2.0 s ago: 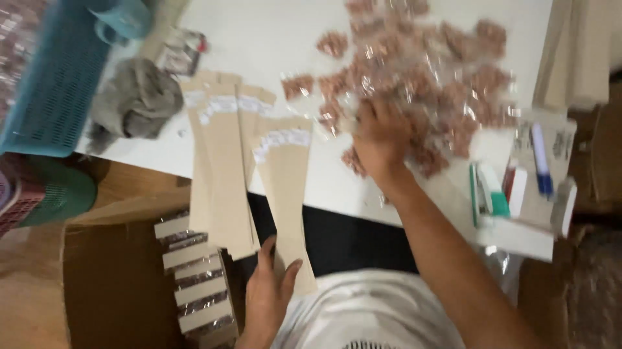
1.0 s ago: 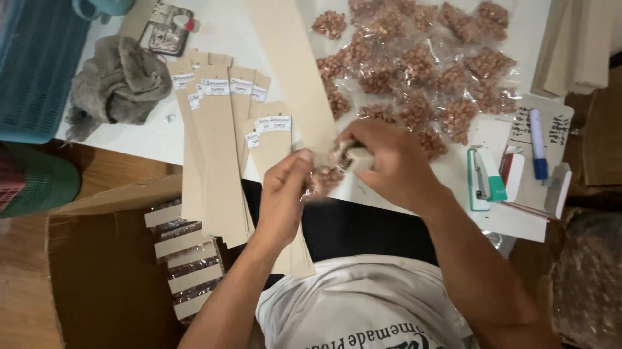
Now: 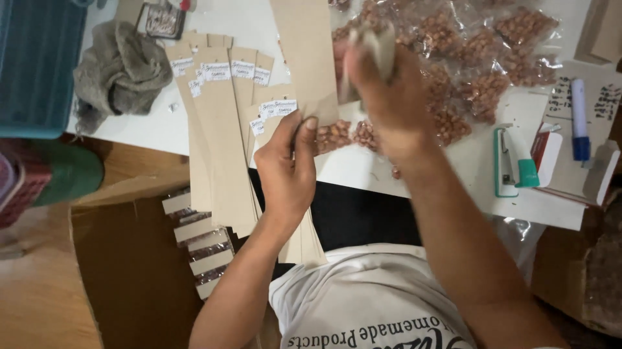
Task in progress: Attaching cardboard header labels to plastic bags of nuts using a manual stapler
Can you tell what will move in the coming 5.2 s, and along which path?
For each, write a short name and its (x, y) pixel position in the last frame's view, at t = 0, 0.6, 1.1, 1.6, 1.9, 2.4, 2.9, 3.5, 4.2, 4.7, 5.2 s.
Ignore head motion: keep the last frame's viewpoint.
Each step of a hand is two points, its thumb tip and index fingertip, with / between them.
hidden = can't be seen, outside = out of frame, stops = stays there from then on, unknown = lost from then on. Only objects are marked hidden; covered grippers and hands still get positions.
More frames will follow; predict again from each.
beige stapler: (371, 60) (396, 111) (393, 101) (328, 95) (313, 70) (334, 106) (305, 82) (310, 80) (301, 61) (315, 70) (351, 61)
labelled cardboard strip: (307, 53) (258, 69) (228, 58) (285, 57) (283, 52) (214, 70) (248, 59) (205, 63) (245, 42) (298, 40) (270, 46)
small bag of nuts: (331, 136) (314, 140) (296, 132) (319, 163) hidden hidden hidden hidden hidden hidden (326, 162)
small bag of nuts: (366, 135) (366, 135) (358, 122) (290, 150) (296, 136) (265, 144) (265, 148) hidden hidden hidden hidden
small bag of nuts: (386, 93) (386, 93) (386, 93) (386, 93) (386, 93) (330, 84) (289, 134) (280, 133) (298, 140) hidden hidden
small bag of nuts: (292, 45) (292, 45) (292, 45) (292, 45) (292, 45) (292, 45) (292, 45) (292, 45) (295, 123) (316, 133) (310, 124)
small bag of nuts: hidden hidden hidden hidden hidden (388, 94) (388, 94) (388, 94) (388, 94) (388, 94) (345, 85)
left hand: (309, 127)/(314, 118) (293, 135)/(298, 134) (274, 120)/(283, 126) (295, 125)/(306, 141) (297, 129)/(301, 136) (255, 124)/(254, 120) (271, 114)/(280, 136) (256, 116)/(266, 125) (274, 103)/(286, 122) (298, 113)/(307, 135) (281, 100)/(293, 98)
right hand: (351, 52)/(347, 72) (387, 121)/(405, 100) (381, 118)/(399, 98) (306, 112)/(326, 98) (302, 41)/(313, 82) (332, 105)/(331, 109) (286, 89)/(293, 91) (317, 70)/(311, 60) (280, 71)/(291, 71) (302, 33)/(300, 64) (333, 85)/(330, 73)

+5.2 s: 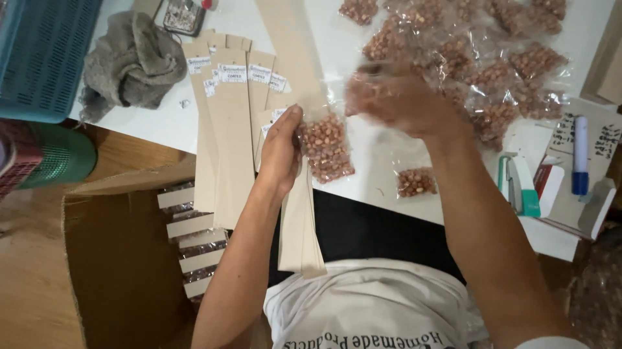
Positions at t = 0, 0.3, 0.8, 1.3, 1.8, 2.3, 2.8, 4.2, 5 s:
beige stapler: (371, 78) (345, 75) (358, 89) (461, 138) (396, 83) (342, 68) (403, 77) (418, 87) (399, 93)
labelled cardboard strip: (292, 53) (301, 50) (329, 60) (381, 84) (343, 74) (293, 62) (346, 66) (355, 68) (368, 73)
small bag of nuts: (323, 134) (333, 148) hidden hidden hidden hidden hidden hidden hidden
small bag of nuts: (362, 99) (331, 128) (349, 149) (363, 193) (357, 183) (333, 175) (367, 179) (362, 157) (371, 158)
strip of staples: hidden hidden hidden hidden hidden (595, 125) (384, 139) hidden hidden
left hand: (297, 108)/(309, 107) (312, 105)/(313, 132) (335, 127)/(335, 132) (361, 169)/(367, 180) (349, 156)/(355, 161) (320, 147)/(318, 159) (356, 148)/(366, 161) (352, 130)/(351, 152) (364, 135)/(367, 145)
right hand: (352, 99)/(349, 87) (324, 83)/(335, 90) (360, 48)/(335, 51) (524, 144)/(478, 121) (565, 168)/(560, 149) (594, 137)/(594, 119) (382, 144)/(386, 142) (399, 83)/(391, 85) (423, 58)/(393, 80)

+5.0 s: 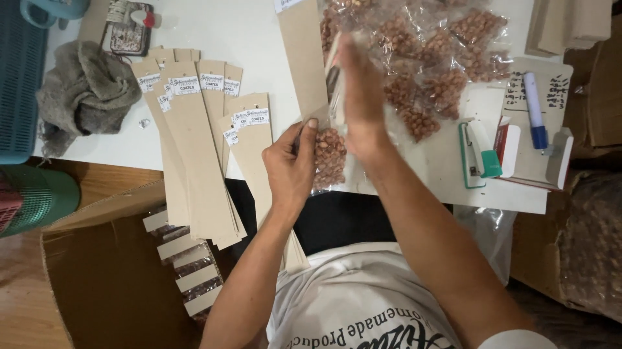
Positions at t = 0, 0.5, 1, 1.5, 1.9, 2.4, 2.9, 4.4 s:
beige stapler: (336, 78) (376, 97) (388, 124) (330, 96) (339, 42) (358, 88) (344, 70) (369, 156)
labelled cardboard strip: (305, 63) (278, 65) (253, 64) (290, 51) (283, 65) (278, 62) (291, 53) (229, 72)
small bag of nuts: hidden hidden (331, 180) (329, 184) (326, 188) (343, 185) (342, 186) (337, 190)
small bag of nuts: (329, 146) (316, 145) (304, 135) hidden hidden hidden hidden hidden
small bag of nuts: (380, 163) (380, 163) (381, 150) (303, 127) (311, 130) (320, 129) (322, 137) hidden
small bag of nuts: (359, 95) (359, 95) (359, 95) hidden hidden hidden (308, 114) (267, 108)
left hand: (313, 124)/(322, 135) (291, 126)/(295, 120) (275, 116)/(275, 111) (281, 109)/(304, 107) (291, 114)/(299, 139) (300, 119)/(314, 127) (269, 100)/(309, 96) (250, 92)/(242, 106)
right hand: (347, 39)/(331, 66) (365, 112)/(371, 100) (397, 136)/(396, 120) (326, 111)/(326, 93) (306, 48)/(311, 55) (347, 91)/(368, 75) (324, 84)/(335, 87) (349, 178)/(344, 170)

